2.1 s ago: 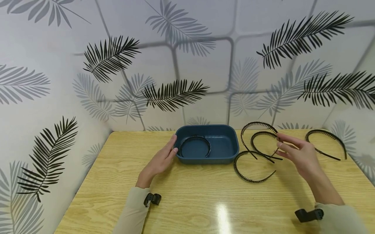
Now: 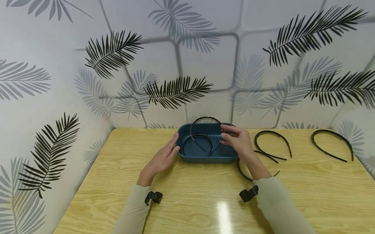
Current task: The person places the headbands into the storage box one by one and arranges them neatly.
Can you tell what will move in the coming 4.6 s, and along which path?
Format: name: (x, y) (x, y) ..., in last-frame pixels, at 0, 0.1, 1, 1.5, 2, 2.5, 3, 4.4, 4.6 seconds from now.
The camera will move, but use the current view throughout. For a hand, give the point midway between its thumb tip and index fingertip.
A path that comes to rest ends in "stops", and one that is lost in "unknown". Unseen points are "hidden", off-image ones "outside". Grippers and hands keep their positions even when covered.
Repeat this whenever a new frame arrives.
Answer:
black toothed headband: (206, 134) (206, 134) (200, 139) (198, 141) (197, 142) stops
right hand: (220, 129) (219, 129) (213, 132) (211, 134) (210, 136) stops

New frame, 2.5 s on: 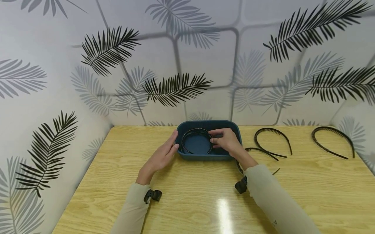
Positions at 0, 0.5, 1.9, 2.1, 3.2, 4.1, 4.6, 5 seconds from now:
right hand: (209, 135) (209, 135) (209, 136) (209, 136) (214, 128) (230, 130) (243, 129) (255, 127)

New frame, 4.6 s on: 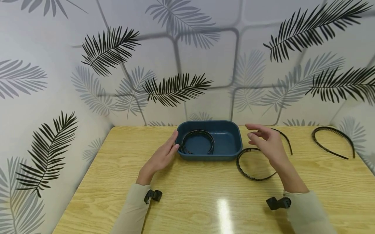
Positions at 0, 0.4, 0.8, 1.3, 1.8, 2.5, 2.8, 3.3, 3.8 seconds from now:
right hand: (243, 129) (255, 127) (264, 127) (275, 130) (281, 134) (279, 140) (279, 142) stops

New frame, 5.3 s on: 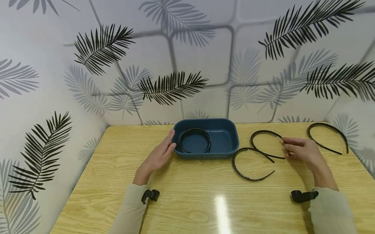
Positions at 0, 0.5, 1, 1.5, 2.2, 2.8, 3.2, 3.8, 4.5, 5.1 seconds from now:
black toothed headband: (268, 144) (266, 141) (262, 132) (252, 130) (235, 134) (222, 135) (211, 134) (197, 137) (194, 138) (194, 139)
right hand: (275, 140) (275, 137) (272, 131) (262, 129) (246, 132) (234, 132) (222, 131) (210, 131) (206, 132) (206, 133)

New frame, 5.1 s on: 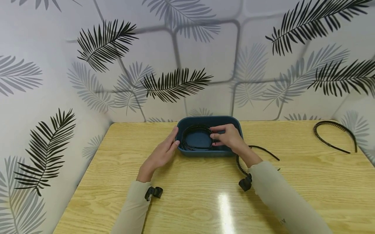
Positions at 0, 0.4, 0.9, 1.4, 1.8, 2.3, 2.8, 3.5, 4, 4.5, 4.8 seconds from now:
right hand: (210, 131) (210, 131) (210, 133) (210, 133) (210, 132) (216, 130) (232, 128) (267, 124) (293, 122) (319, 122) (332, 124)

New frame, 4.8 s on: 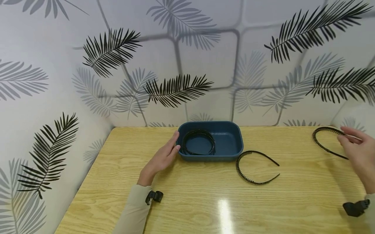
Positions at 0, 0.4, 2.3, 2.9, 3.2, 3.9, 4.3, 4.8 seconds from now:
black toothed headband: (333, 142) (333, 142) hidden (322, 140) (321, 139) (312, 137) (303, 137) (293, 136)
right hand: (330, 130) (342, 137) unknown

